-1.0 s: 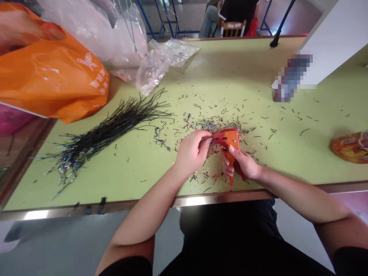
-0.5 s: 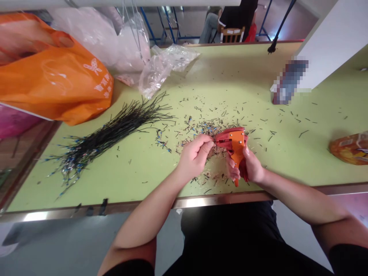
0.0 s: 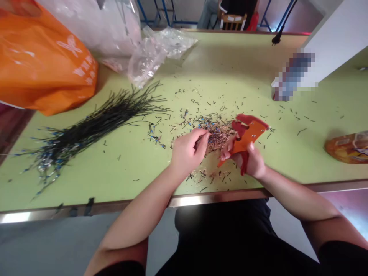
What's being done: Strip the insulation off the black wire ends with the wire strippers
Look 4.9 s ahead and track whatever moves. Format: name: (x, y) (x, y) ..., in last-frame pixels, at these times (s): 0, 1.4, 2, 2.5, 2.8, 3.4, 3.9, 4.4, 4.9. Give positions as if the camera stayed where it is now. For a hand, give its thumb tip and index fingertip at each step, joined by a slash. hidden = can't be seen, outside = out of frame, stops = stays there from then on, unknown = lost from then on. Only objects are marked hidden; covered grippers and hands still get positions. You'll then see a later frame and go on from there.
orange and red wire stripper: (248, 137) (239, 139) (236, 139) (232, 143) (232, 143) (229, 145) (231, 143) (258, 128) (236, 143)
short black wire: (209, 133) (225, 145) (215, 137) (214, 136) (214, 135) (210, 138) (206, 135) (206, 132) (224, 145)
left hand: (207, 135)/(209, 138) (221, 152)/(220, 160) (209, 141)/(214, 143) (207, 138)/(209, 138) (205, 139)/(210, 137) (203, 139)/(205, 136) (207, 139)/(206, 137) (204, 134)/(202, 131) (217, 146)/(220, 146)
right hand: (252, 141)/(234, 150) (236, 144)/(225, 152) (244, 133)/(228, 156) (239, 140)/(227, 163) (236, 142)/(224, 163) (227, 145)/(226, 165) (235, 143)/(229, 165) (265, 125)/(247, 140) (237, 148)/(217, 154)

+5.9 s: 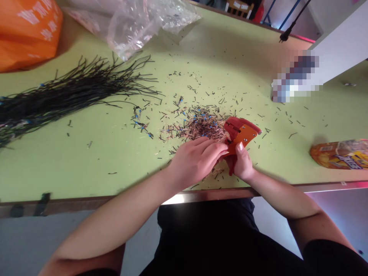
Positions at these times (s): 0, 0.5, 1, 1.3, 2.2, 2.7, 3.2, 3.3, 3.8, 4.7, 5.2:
orange and red wire stripper: (241, 138) (238, 137) (237, 137) (233, 141) (233, 141) (233, 141) (233, 141) (234, 141) (304, 124) (237, 138) (239, 136)
short black wire: (228, 146) (229, 147) (215, 127) (217, 130) (212, 127) (213, 126) (209, 129) (209, 128) (170, 97) (223, 142) (225, 142)
left hand: (224, 151)/(225, 151) (224, 153)/(227, 152) (207, 131)/(210, 129) (210, 132)/(212, 133) (203, 130)/(206, 126) (204, 130)/(208, 128) (190, 133)/(205, 132) (187, 133)/(204, 131) (166, 104)/(175, 105) (217, 146)/(216, 151) (219, 149)/(219, 153)
right hand: (238, 142)/(223, 147) (236, 141)/(226, 158) (250, 132)/(224, 155) (244, 137)/(221, 160) (241, 140)/(222, 159) (238, 137)/(226, 160) (232, 143)/(226, 162) (234, 144)/(227, 163) (300, 122)/(273, 135) (240, 141)/(223, 141) (243, 139)/(225, 139)

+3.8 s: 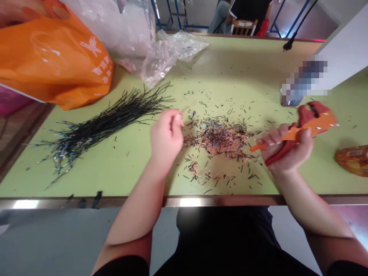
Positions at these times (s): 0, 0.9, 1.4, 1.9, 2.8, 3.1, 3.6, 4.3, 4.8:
orange and red wire stripper: (306, 127) (244, 145) (246, 143) (247, 143) (241, 141) (239, 149) (240, 148) (236, 148) (236, 151)
short black wire: (183, 114) (230, 148) (231, 149) (232, 149) (222, 138) (221, 137) (220, 137) (218, 139) (218, 141)
left hand: (181, 120)/(187, 120) (225, 152)/(225, 158) (226, 155)/(227, 159) (227, 156)/(227, 160) (217, 142)/(220, 142) (215, 140)/(216, 138) (211, 140)/(215, 138) stops
right hand: (302, 126)/(277, 140) (246, 147)/(232, 147) (249, 145)/(233, 146) (247, 145)/(233, 152) (248, 136)/(232, 158) (247, 144)/(231, 166) (247, 143)/(230, 164) (233, 148)/(232, 168) (232, 153)/(232, 171)

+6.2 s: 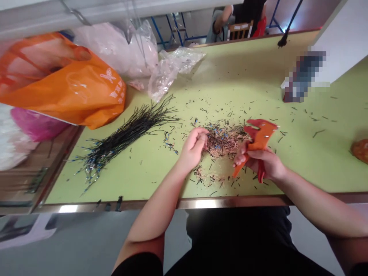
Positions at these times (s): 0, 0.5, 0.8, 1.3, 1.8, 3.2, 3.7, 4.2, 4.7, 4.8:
orange and red wire stripper: (260, 140) (234, 154) (227, 150) (236, 139) (232, 144) (228, 147) (250, 116) (277, 92) (247, 122) (256, 113)
short black wire: (206, 137) (215, 148) (206, 142) (207, 137) (212, 138) (210, 142) (209, 142) (210, 141) (213, 140) (213, 140)
left hand: (204, 134)/(206, 133) (228, 152)/(224, 156) (219, 143)/(216, 151) (203, 137)/(207, 143) (207, 141)/(210, 147) (207, 144)/(208, 153) (207, 142)/(207, 150) (209, 141)/(208, 147) (210, 143)/(213, 145) (210, 143)/(213, 145)
right hand: (252, 154)/(248, 154) (230, 164)/(222, 169) (227, 172)/(220, 173) (240, 155)/(231, 159) (234, 164)/(227, 167) (227, 165)/(230, 166) (255, 126)/(253, 117) (280, 106)/(278, 100) (242, 137)/(235, 137) (250, 130)/(245, 127)

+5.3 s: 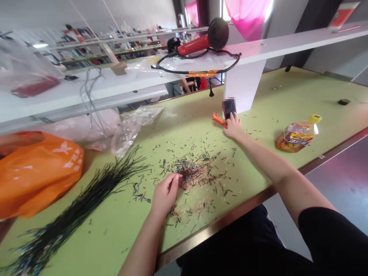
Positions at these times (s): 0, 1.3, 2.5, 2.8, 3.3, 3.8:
orange and red wire stripper: (219, 120) (181, 175) (179, 173) (177, 173) (179, 174) (180, 175)
left hand: (177, 176)/(181, 178) (167, 171)/(173, 175) (168, 167)/(168, 174) (165, 168)/(166, 174) (168, 170)/(167, 176) (169, 170)/(167, 176)
right hand: (225, 127)/(226, 123) (224, 116)/(236, 109) (223, 117)/(229, 106) (227, 125)/(231, 115) (223, 128)/(228, 116) (228, 124)/(236, 116)

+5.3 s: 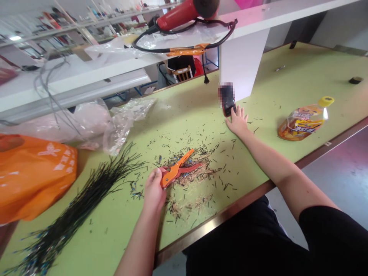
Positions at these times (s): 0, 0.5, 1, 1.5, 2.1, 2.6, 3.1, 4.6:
orange and red wire stripper: (175, 172) (176, 171) (180, 171) (192, 143) (184, 164) (184, 167) (185, 166) (186, 159)
short black wire: hidden hidden hidden (159, 167) (168, 167) (170, 168) (170, 168) (164, 165)
left hand: (162, 166)/(163, 173) (163, 168)/(164, 173) (167, 170)/(169, 175) (152, 169)/(156, 173) (162, 171)/(169, 170) (166, 173)/(171, 172) (165, 172)/(171, 172) (159, 172)/(165, 168)
right hand: (225, 118)/(232, 107) (223, 117)/(228, 105) (191, 170)/(182, 157) (192, 163)/(187, 158) (191, 175)/(190, 183) (189, 178)/(191, 186) (188, 176)/(193, 185) (191, 173)/(186, 177)

